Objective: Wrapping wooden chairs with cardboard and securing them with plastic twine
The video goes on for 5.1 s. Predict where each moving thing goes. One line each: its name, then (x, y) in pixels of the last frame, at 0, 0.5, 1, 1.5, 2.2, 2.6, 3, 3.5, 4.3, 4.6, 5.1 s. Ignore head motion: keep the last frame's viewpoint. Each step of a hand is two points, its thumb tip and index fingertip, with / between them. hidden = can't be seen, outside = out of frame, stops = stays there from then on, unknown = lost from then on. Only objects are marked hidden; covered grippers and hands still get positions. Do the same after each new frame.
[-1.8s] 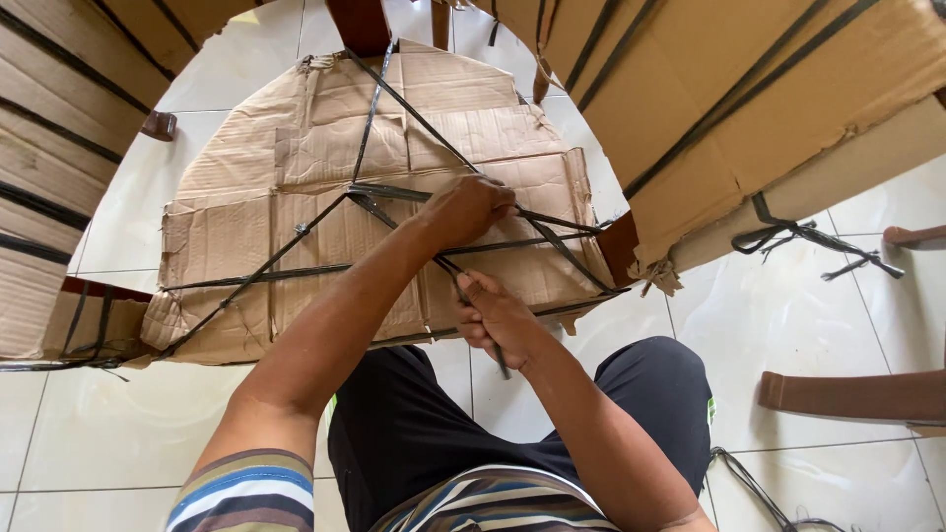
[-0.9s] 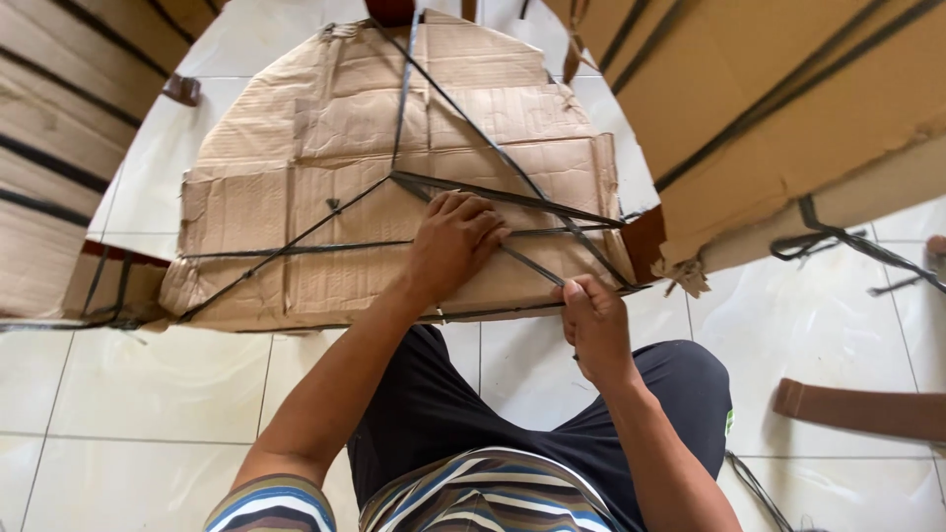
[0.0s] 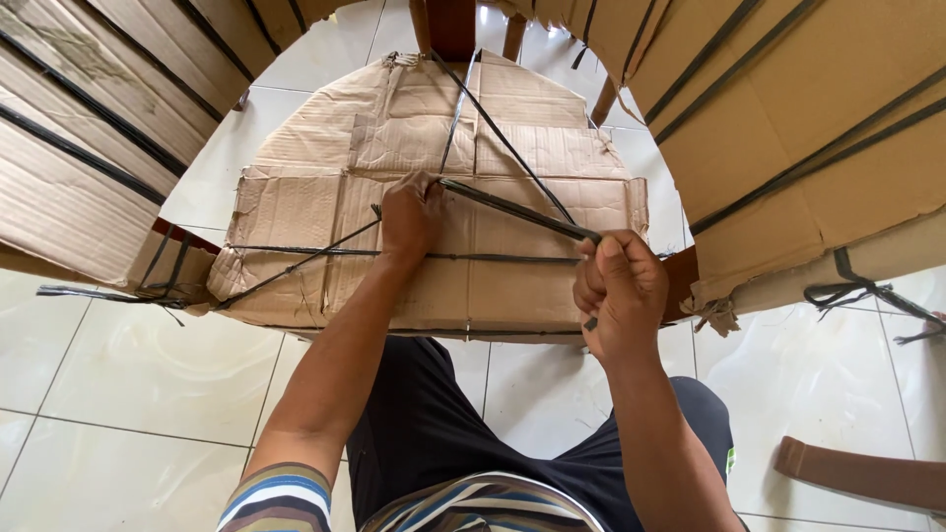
short black plastic twine strand: (510, 208) (454, 118) (444, 125) (441, 131) (434, 136) (444, 162) (438, 171) (483, 205) (591, 198) (586, 203) (589, 215)
left hand: (439, 186)/(445, 180) (427, 166)/(422, 162) (436, 170)/(432, 181) (427, 185)/(426, 182) (429, 161)/(424, 179) (445, 149)/(436, 169) (439, 152)/(434, 172) (446, 160)/(440, 174) (574, 224)/(575, 198) (574, 207)/(582, 190) (575, 221)/(569, 226)
right hand: (609, 243)/(586, 247) (526, 209)/(533, 183) (519, 215)/(514, 196) (513, 222)/(505, 208) (472, 222)/(466, 205) (439, 184)/(449, 176) (444, 185)/(448, 186) (525, 221)/(516, 237) (629, 184)/(631, 186) (609, 192)/(607, 192) (591, 250)/(591, 229)

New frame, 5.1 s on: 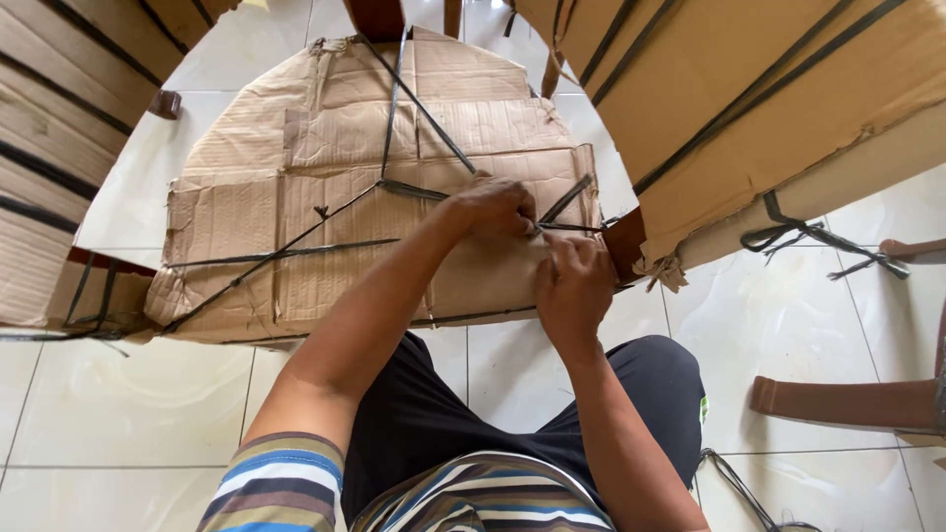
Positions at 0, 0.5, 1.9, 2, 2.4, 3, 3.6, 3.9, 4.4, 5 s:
short black plastic twine strand: (544, 220) (537, 222) (541, 219) (542, 223) (532, 232) (536, 237) (542, 212) (543, 217) (542, 238) (537, 236)
left hand: (531, 226)/(526, 231) (530, 227)/(524, 230) (532, 236)/(529, 229) (537, 237)/(531, 231) (538, 221)/(529, 235) (535, 222)/(522, 236) (535, 225)/(530, 222) (539, 230)/(537, 228) (538, 241)/(546, 215) (531, 232)/(533, 220)
right hand: (548, 261)/(545, 239) (524, 240)/(535, 240) (550, 226)/(548, 210) (544, 260)/(541, 243) (511, 253)/(535, 236) (544, 231)/(555, 243) (548, 182)/(566, 193) (557, 188)/(561, 189) (535, 253)/(549, 246) (535, 243)/(543, 248)

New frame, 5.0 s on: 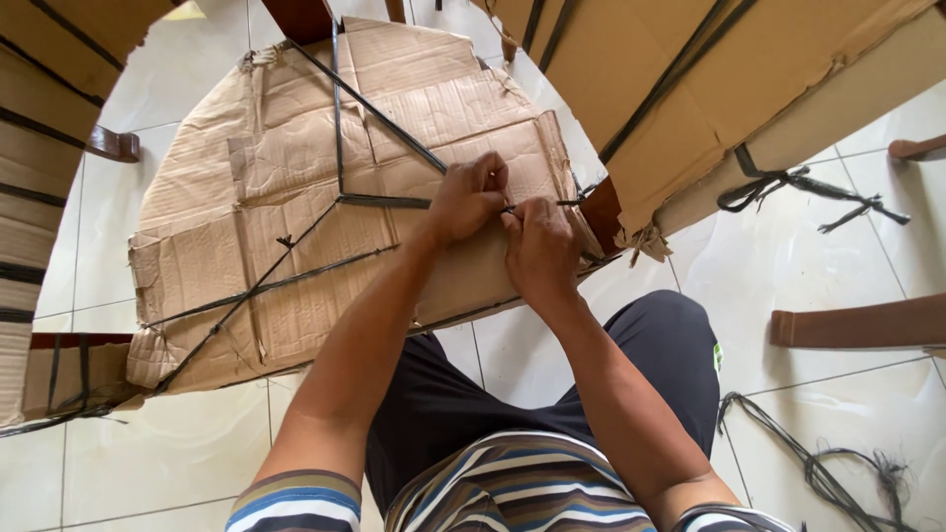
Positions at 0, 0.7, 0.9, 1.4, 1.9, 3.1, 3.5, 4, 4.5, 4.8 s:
short black plastic twine strand: (508, 208) (515, 184) (517, 190) (517, 209) (506, 202) (514, 207) (515, 208) (503, 213) (357, 193) (357, 193)
left hand: (503, 205)/(502, 192) (509, 200)/(510, 193) (513, 209)/(509, 204) (508, 220)/(510, 214) (504, 201)/(506, 185) (529, 190)/(505, 204) (527, 175)/(506, 208) (504, 223)/(507, 216) (493, 209)/(497, 198) (550, 174)/(545, 144)
right hand: (507, 217)/(517, 220) (525, 163)/(529, 153) (528, 185)/(529, 176) (536, 211)/(530, 203) (519, 213)/(512, 208) (493, 233)/(514, 227) (514, 232)/(521, 225) (517, 199)/(523, 186) (515, 164)/(524, 136) (599, 242)/(598, 226)

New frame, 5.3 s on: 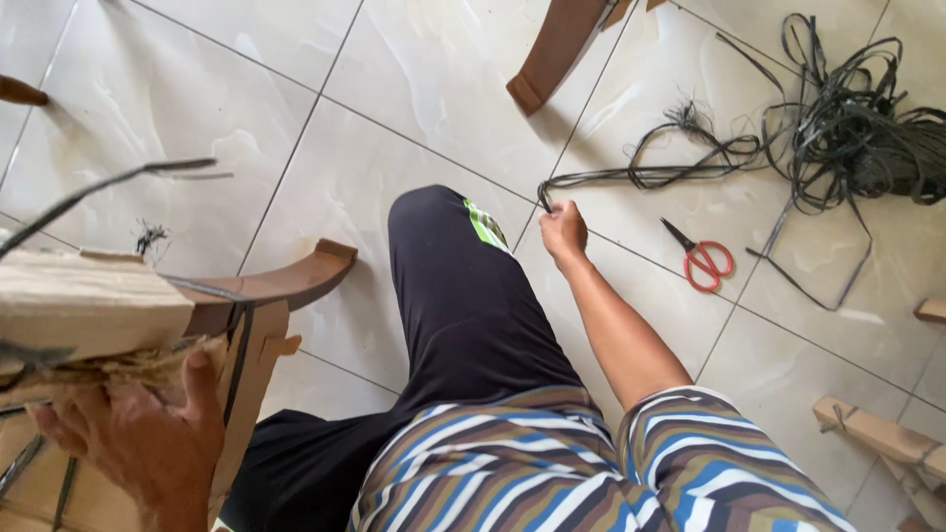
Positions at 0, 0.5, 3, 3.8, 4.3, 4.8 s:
long black plastic twine strand: (658, 174) (657, 182) hidden (535, 298) (316, 373) (229, 444)
red-handled scissors: (699, 256) (699, 256) (680, 311) (628, 317) outside outside
left hand: (195, 352)/(107, 350) (203, 328)/(118, 320) unknown
right hand: (545, 217)/(552, 209) (550, 223)/(555, 225) (666, 287)/(672, 283) (615, 366)/(625, 361) outside outside

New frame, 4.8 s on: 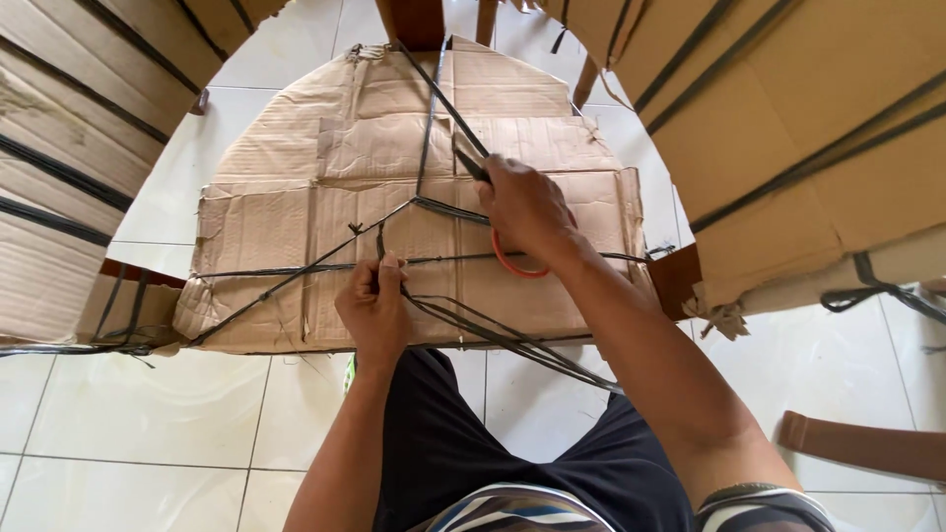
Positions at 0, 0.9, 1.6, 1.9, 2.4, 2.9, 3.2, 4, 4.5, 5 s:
long black plastic twine strand: (525, 347) (650, 369) outside hidden hidden hidden hidden outside (750, 168) (747, 156)
red-handled scissors: (503, 214) (491, 237) stops
left hand: (386, 256)/(406, 278) (440, 263)/(441, 257) (667, 278)/(678, 316) unknown
right hand: (484, 184)/(488, 175) (444, 287)/(454, 254) unknown

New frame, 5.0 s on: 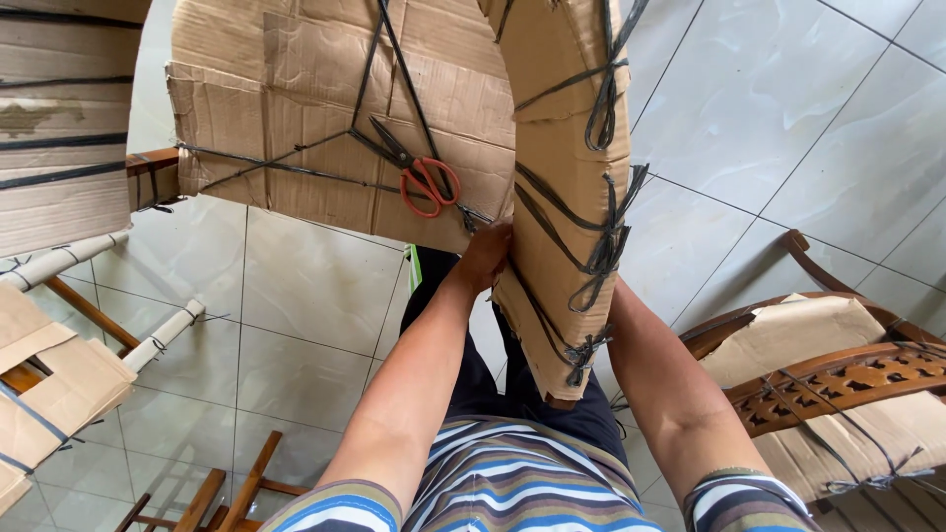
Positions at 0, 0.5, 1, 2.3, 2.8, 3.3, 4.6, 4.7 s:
long black plastic twine strand: (510, 231) (505, 232) (491, 252) (768, 496) (711, 440) (709, 459) (636, 437) (648, 446)
left hand: (516, 223)/(523, 231) (510, 221)/(513, 234) (418, 218)/(442, 229) outside/(837, 436) (683, 416)/(682, 419) (676, 441)/(665, 438) (621, 387)/(626, 404) (627, 391)/(628, 402)
right hand: (597, 291)/(596, 296) (561, 265)/(562, 276) (591, 273)/(593, 290) (761, 479)/(731, 509) (758, 474)/(742, 453) (772, 470)/(771, 449) (662, 467)/(645, 474) (691, 487)/(669, 495)

